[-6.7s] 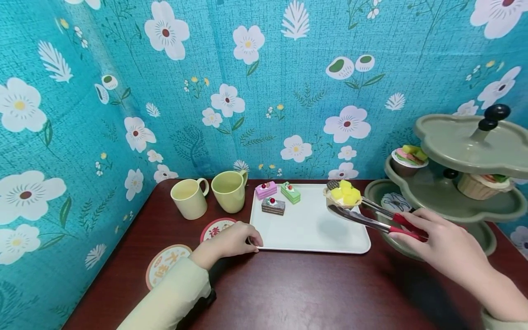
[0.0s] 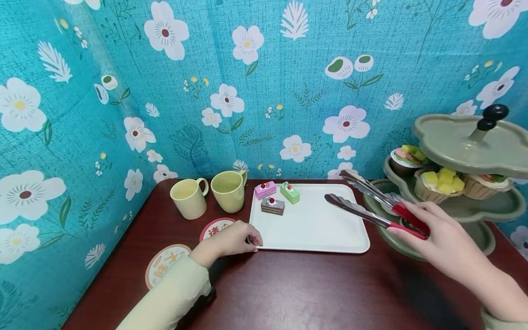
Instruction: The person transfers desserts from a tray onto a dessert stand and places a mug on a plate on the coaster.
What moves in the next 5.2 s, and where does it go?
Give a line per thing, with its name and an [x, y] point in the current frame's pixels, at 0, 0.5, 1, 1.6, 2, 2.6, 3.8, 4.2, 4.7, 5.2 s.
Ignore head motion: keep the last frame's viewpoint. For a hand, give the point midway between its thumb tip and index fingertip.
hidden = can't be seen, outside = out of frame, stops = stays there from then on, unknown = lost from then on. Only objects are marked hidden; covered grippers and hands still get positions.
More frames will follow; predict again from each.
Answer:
metal tongs with red handles: [381, 209] [345, 199] [328, 200] [313, 198] [307, 199] [304, 201] [313, 206] [319, 211] [332, 216] [341, 212]
green cake slice: [290, 192] [290, 192] [290, 192] [290, 192] [290, 191] [290, 192] [297, 198] [302, 202] [313, 206] [312, 215]
right hand: [400, 217] [364, 208] [346, 208] [329, 207] [323, 209] [320, 211] [330, 214] [338, 219] [351, 225] [361, 223]

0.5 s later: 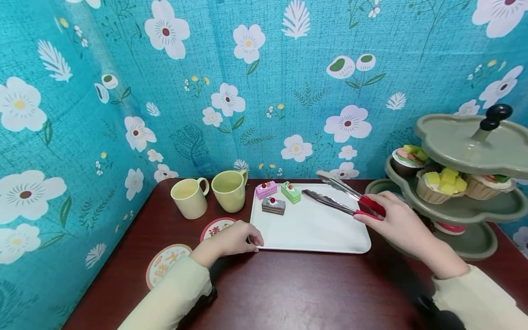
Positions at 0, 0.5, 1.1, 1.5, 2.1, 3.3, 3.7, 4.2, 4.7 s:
metal tongs with red handles: [346, 199] [329, 200] [314, 198] [308, 199] [305, 201] [314, 206] [320, 211] [333, 217] [343, 212]
green cake slice: [291, 192] [291, 192] [291, 192] [291, 191] [291, 192] [298, 198] [303, 202] [314, 206] [313, 215]
right hand: [366, 208] [347, 208] [331, 207] [324, 209] [321, 211] [331, 214] [339, 220] [352, 225] [363, 223]

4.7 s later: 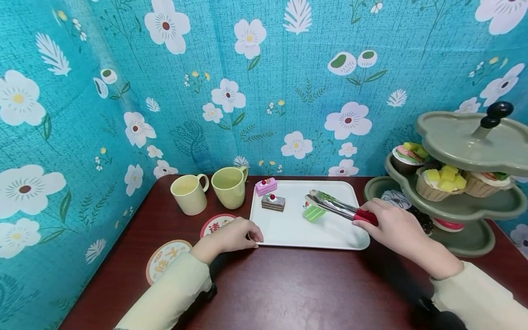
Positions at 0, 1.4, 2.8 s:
metal tongs with red handles: [342, 209] [365, 239] [386, 213]
green cake slice: [314, 212] [328, 220] [340, 192]
right hand: [362, 220] [384, 250] [408, 228]

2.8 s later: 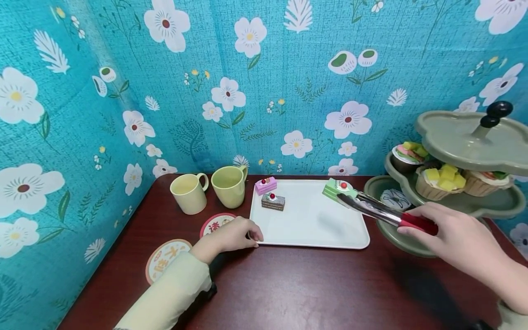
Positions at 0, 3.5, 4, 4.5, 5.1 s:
metal tongs with red handles: [386, 212] hidden hidden [455, 161] [371, 179]
green cake slice: [340, 192] [448, 124] stops

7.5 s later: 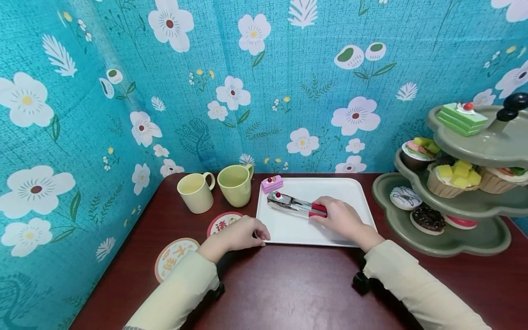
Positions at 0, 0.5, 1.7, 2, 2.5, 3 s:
metal tongs with red handles: [300, 206] [298, 208] [326, 207] [339, 208] [356, 206] [391, 197]
chocolate cake slice: [279, 200] [277, 201] [303, 200] [313, 199] [328, 196] [356, 181]
right hand: [317, 213] [317, 215] [346, 214] [360, 215] [379, 214] [416, 208]

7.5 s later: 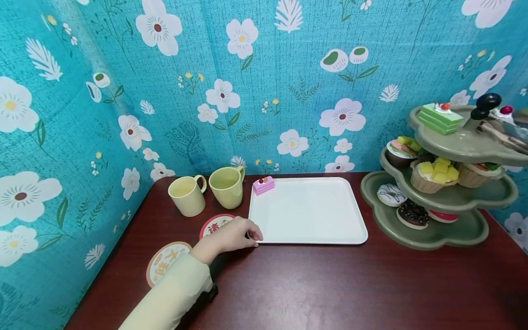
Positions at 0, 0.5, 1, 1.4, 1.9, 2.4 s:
metal tongs with red handles: hidden hidden [437, 168] [364, 182] [323, 185] [308, 182]

